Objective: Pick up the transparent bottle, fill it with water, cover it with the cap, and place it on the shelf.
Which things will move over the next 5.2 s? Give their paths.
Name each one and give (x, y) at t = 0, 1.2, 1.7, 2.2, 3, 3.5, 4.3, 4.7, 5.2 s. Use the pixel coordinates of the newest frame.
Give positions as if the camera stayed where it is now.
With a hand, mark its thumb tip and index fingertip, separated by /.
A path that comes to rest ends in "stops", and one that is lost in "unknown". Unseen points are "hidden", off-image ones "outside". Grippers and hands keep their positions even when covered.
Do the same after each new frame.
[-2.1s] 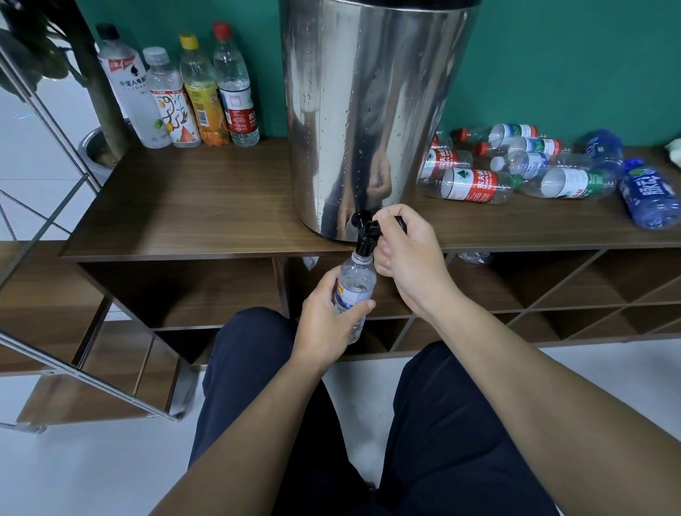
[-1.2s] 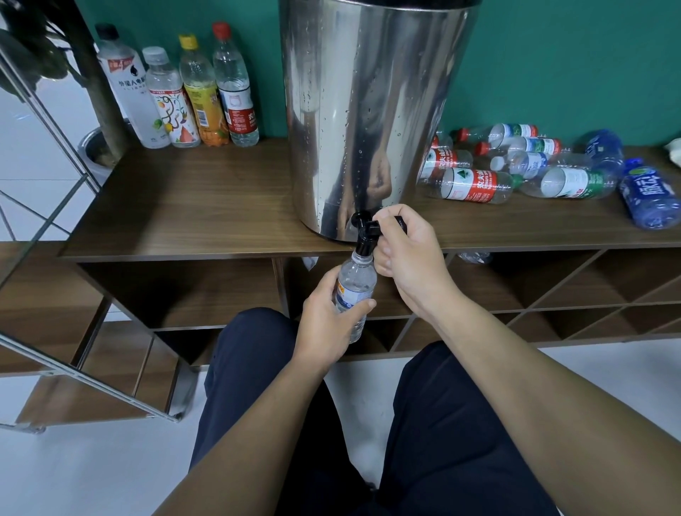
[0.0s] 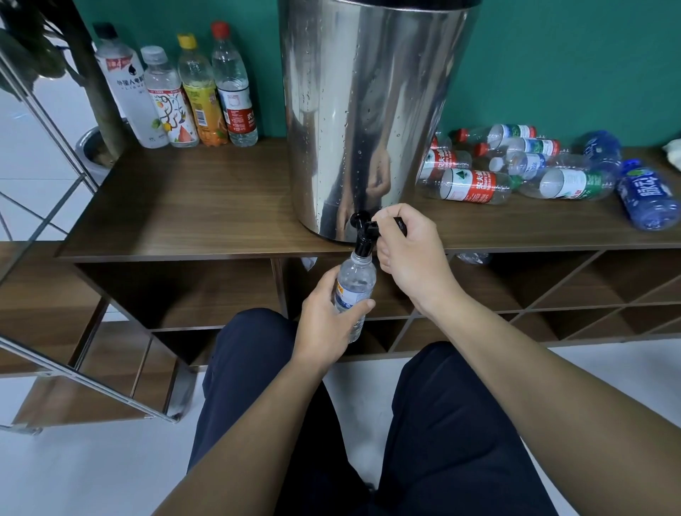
transparent bottle with blue label: (351, 294) (354, 300) (364, 297) (379, 297) (345, 260) (282, 215) (179, 163) (176, 159) (173, 161)
white bottle cap: hidden hidden (419, 231) (417, 226) (372, 193) (283, 128) (153, 90) (143, 88) (142, 88)
black dispenser tap lever: (386, 227) (368, 219) stops
left hand: (372, 302)/(354, 267) (374, 308)/(356, 280) (385, 308)/(368, 277) (400, 314)/(385, 276) (373, 279)/(362, 225) (303, 222)/(282, 167) (188, 152)/(159, 127) (182, 155)/(139, 123) (348, 133)/(364, 132)
right hand: (381, 214)/(374, 225) (423, 217)/(416, 240) (416, 232)/(418, 219) (420, 227)/(415, 225) (383, 199)/(357, 187) (293, 139)/(238, 105) (130, 87)/(158, 99) (127, 89)/(146, 60) (382, 105)/(358, 125)

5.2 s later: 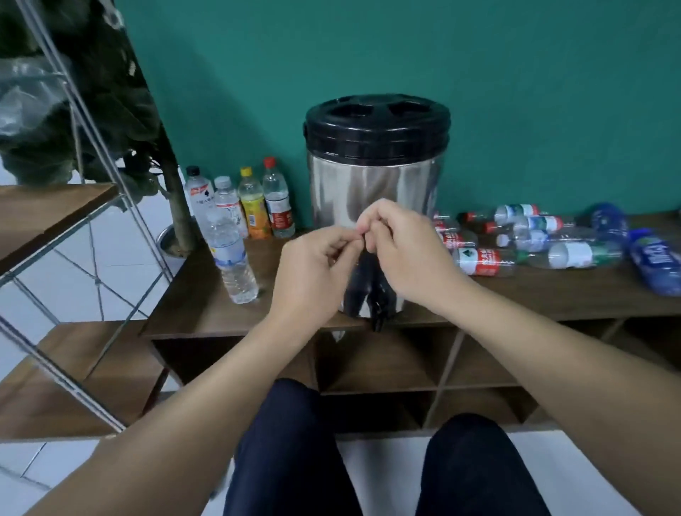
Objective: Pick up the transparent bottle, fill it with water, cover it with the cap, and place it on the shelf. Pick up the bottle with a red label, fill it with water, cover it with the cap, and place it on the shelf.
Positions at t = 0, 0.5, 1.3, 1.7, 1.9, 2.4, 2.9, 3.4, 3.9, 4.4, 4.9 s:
clear bottle with red label: (478, 262) (478, 262) (498, 284) (517, 274) (503, 265) (456, 289) (441, 305) (418, 331) (415, 362) (396, 381) (378, 373)
red bottle cap: hidden (437, 256) (444, 249) (448, 245) (450, 243) (448, 227) (480, 223) (455, 241) (446, 277) (439, 300) (425, 309)
left hand: (356, 243)/(366, 242) (498, 273)/(489, 249) (481, 306)/(476, 266) (526, 289)/(499, 249) (512, 268)/(490, 236) (483, 264)/(462, 231) (488, 300)/(448, 258) (460, 321)/(435, 283) (449, 356)/(431, 320) (404, 402)/(402, 366) (393, 387)/(379, 355)
right hand: (379, 223)/(362, 238) (519, 271)/(527, 259) (528, 272)/(533, 266) (554, 262)/(540, 264) (544, 257)/(514, 273) (483, 215)/(460, 225) (456, 217)/(473, 242) (448, 247)/(448, 260) (449, 281)/(433, 272) (434, 306)/(433, 285) (419, 276)/(416, 291)

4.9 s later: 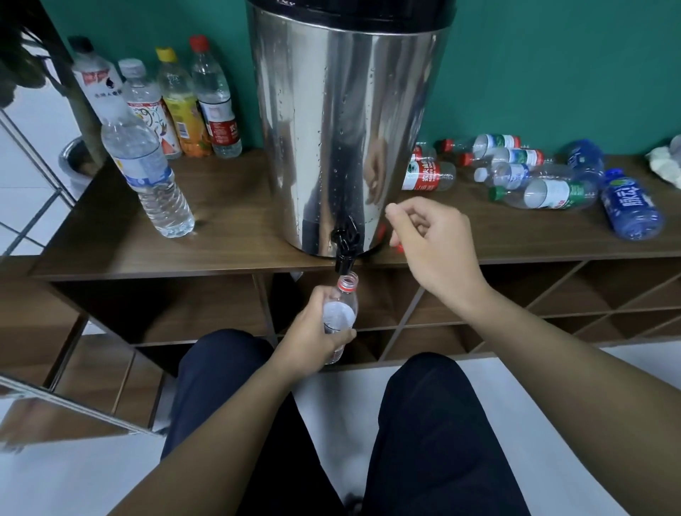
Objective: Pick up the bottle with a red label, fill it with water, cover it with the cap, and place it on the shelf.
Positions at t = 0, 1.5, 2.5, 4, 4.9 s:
black dispenser tap lever: (350, 233) (365, 244) stops
left hand: (354, 332)/(340, 298) (353, 318)/(338, 285) (352, 319)/(334, 283) stops
right hand: (395, 208)/(390, 227) (362, 232)/(346, 238) stops

